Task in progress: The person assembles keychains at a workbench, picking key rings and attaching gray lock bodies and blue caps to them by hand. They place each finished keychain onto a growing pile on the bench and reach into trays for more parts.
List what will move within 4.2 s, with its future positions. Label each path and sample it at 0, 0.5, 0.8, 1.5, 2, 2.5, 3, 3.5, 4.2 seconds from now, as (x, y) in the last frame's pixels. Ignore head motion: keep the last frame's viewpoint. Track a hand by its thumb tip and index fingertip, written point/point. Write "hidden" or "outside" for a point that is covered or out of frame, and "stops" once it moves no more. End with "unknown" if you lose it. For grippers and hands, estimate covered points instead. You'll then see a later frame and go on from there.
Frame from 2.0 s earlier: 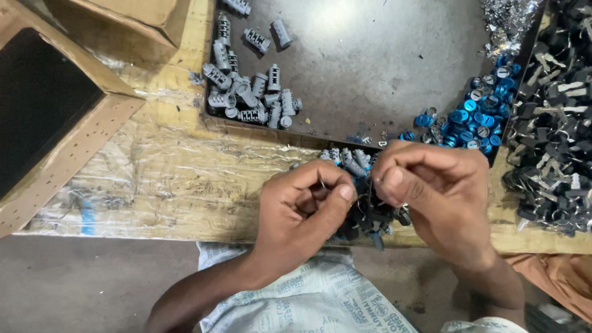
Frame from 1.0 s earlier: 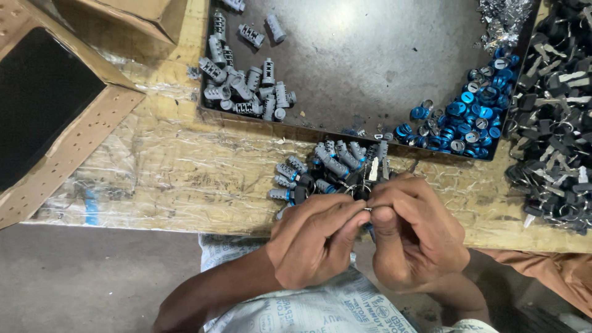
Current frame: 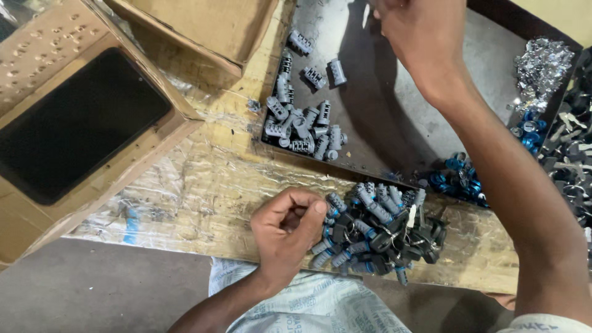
small metal shutter plate: hidden hidden hidden (369, 251) (370, 256) (375, 264) (368, 256) (366, 252) hidden
left hand: (321, 204)/(322, 208) (307, 202)/(316, 207) (338, 225)/(343, 230) (359, 246)/(363, 251) (360, 250)/(362, 252) (364, 258)/(369, 261) (355, 250)/(360, 254) (362, 253)/(363, 246) (311, 207)/(314, 205)

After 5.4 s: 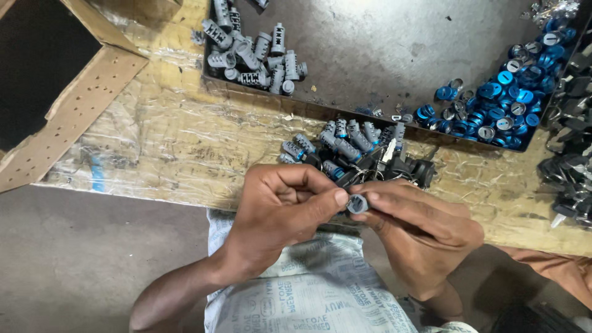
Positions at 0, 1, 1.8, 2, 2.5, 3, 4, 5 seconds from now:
gray lock cylinder: (357, 203) (346, 224) (276, 165) (278, 164) (283, 176) (343, 210) (302, 207) (319, 180)
blue lock cap: hidden hidden hidden (450, 37) (450, 37) (371, 202) (307, 206) (324, 178)
left hand: (338, 197)/(339, 203) (348, 226)/(347, 212) (273, 169)/(272, 154) (276, 166)/(274, 153) (277, 172)/(277, 159) (335, 207)/(339, 197) (308, 208)/(310, 196) (330, 183)/(331, 172)
right hand: (361, 211)/(372, 191) (327, 218)/(346, 204) (460, 47)/(465, 41) (494, 53)/(494, 35) (450, 61)/(470, 52) (386, 196)/(391, 184) (370, 209)/(375, 186) (372, 205)/(385, 172)

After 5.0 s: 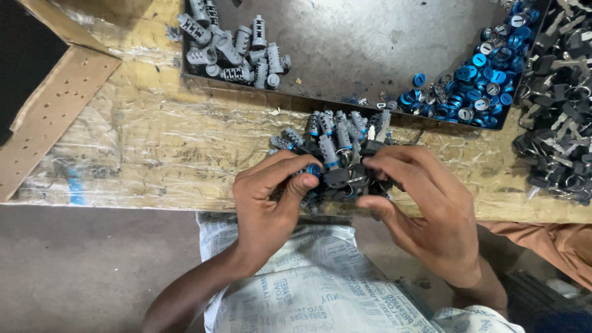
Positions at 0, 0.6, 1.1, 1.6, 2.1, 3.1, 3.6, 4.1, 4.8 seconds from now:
gray lock cylinder: (308, 172) (289, 160) (302, 172) (297, 172) (299, 160) hidden hidden hidden hidden
blue lock cap: (313, 170) (295, 158) (307, 170) (303, 170) (304, 159) hidden hidden hidden hidden
black-headed keys on a ring: (359, 176) (366, 195) (335, 194) (338, 182) (317, 156) hidden hidden hidden hidden
left hand: (319, 174)/(319, 164) (299, 161)/(301, 147) (310, 174)/(311, 160) (304, 176)/(309, 166) (298, 166)/(304, 151) (260, 168)/(267, 160) (286, 176)/(296, 168) (329, 181)/(342, 184) (263, 149)/(270, 148)
right hand: (362, 193)/(372, 159) (381, 198)/(376, 187) (330, 209)/(342, 181) (341, 184)/(352, 176) (324, 163)/(324, 150) outside (441, 29)/(440, 24) (356, 173)/(359, 162) outside

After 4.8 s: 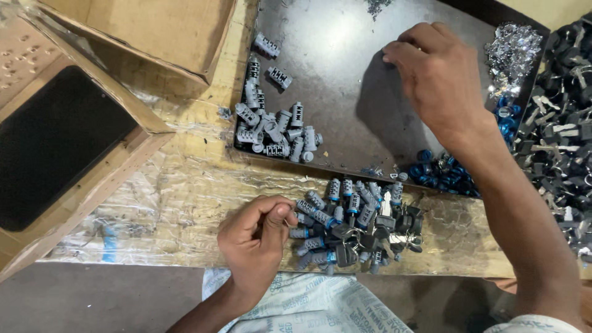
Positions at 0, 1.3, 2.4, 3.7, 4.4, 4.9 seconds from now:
left hand: (285, 205)/(290, 204) (291, 208)/(294, 207) (291, 203)/(294, 203) (364, 247)/(372, 244) (285, 204)/(289, 206) (293, 211)/(297, 212)
right hand: (401, 55)/(391, 53) (382, 52)/(383, 44) (376, 63)/(376, 56) (382, 248)/(402, 237) outside (342, 25)/(336, 11)

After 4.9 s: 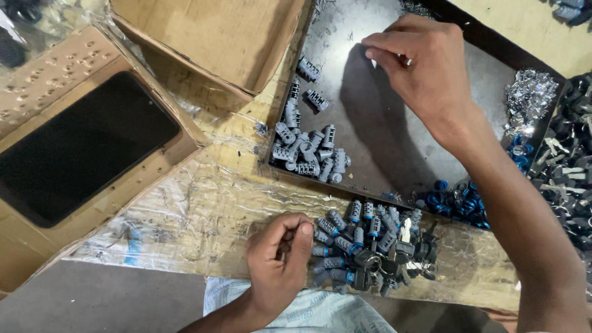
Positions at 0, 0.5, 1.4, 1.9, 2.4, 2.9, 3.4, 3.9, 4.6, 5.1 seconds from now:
gray lock cylinder: (309, 69) (309, 69) (309, 69) (309, 69) (341, 159) (374, 251) (385, 272) (389, 290) (319, 254) (300, 238)
small metal shutter plate: hidden hidden (368, 272) (362, 251) (361, 250) (360, 248) (373, 260) hidden hidden hidden
left hand: (307, 227)/(310, 228) (297, 216)/(302, 219) (355, 270)/(362, 270) (356, 256)/(359, 257) (312, 213)/(318, 214) (344, 242)/(354, 249) (367, 262)/(363, 267) (391, 290)/(383, 274) (312, 252)/(312, 242) (296, 238)/(292, 228)
right hand: (372, 54)/(368, 41) (398, 54)/(399, 49) (375, 276)/(390, 281) (373, 261)/(371, 246) unknown

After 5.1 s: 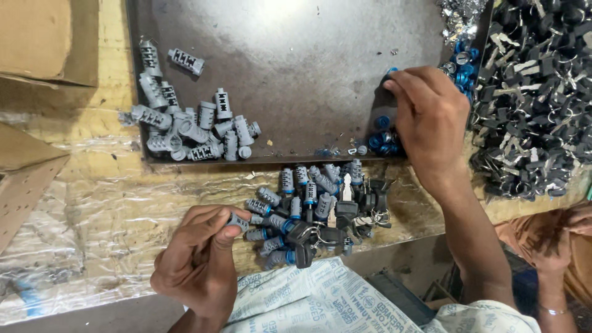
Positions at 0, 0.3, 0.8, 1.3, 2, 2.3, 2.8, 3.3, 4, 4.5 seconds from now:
gray lock cylinder: (238, 222) (241, 220) (329, 278) (327, 300) (268, 227) (283, 218) (288, 208) (297, 207) hidden hidden
blue lock cap: (392, 73) (394, 62) (335, 271) (336, 292) (272, 221) (289, 210) (292, 205) (302, 203) hidden hidden
black-headed keys on a ring: hidden hidden hidden hidden (331, 228) (322, 217) (306, 211) (324, 219) hidden hidden
left hand: (236, 223)/(227, 214) (238, 220)/(230, 210) (327, 280)/(325, 274) (344, 306)/(348, 283) (274, 224)/(274, 207) (288, 216)/(295, 200) (286, 207)/(290, 196) (300, 210)/(306, 191) (328, 249)/(327, 252) (259, 195)/(261, 187)
right hand: (396, 80)/(400, 74) (395, 71)/(401, 61) (337, 268)/(342, 256) (320, 292)/(339, 296) (352, 235)/(343, 224) (344, 218)/(333, 203) (313, 204)/(306, 193) (401, 60)/(399, 50) (342, 250)/(334, 240) (324, 13)/outside

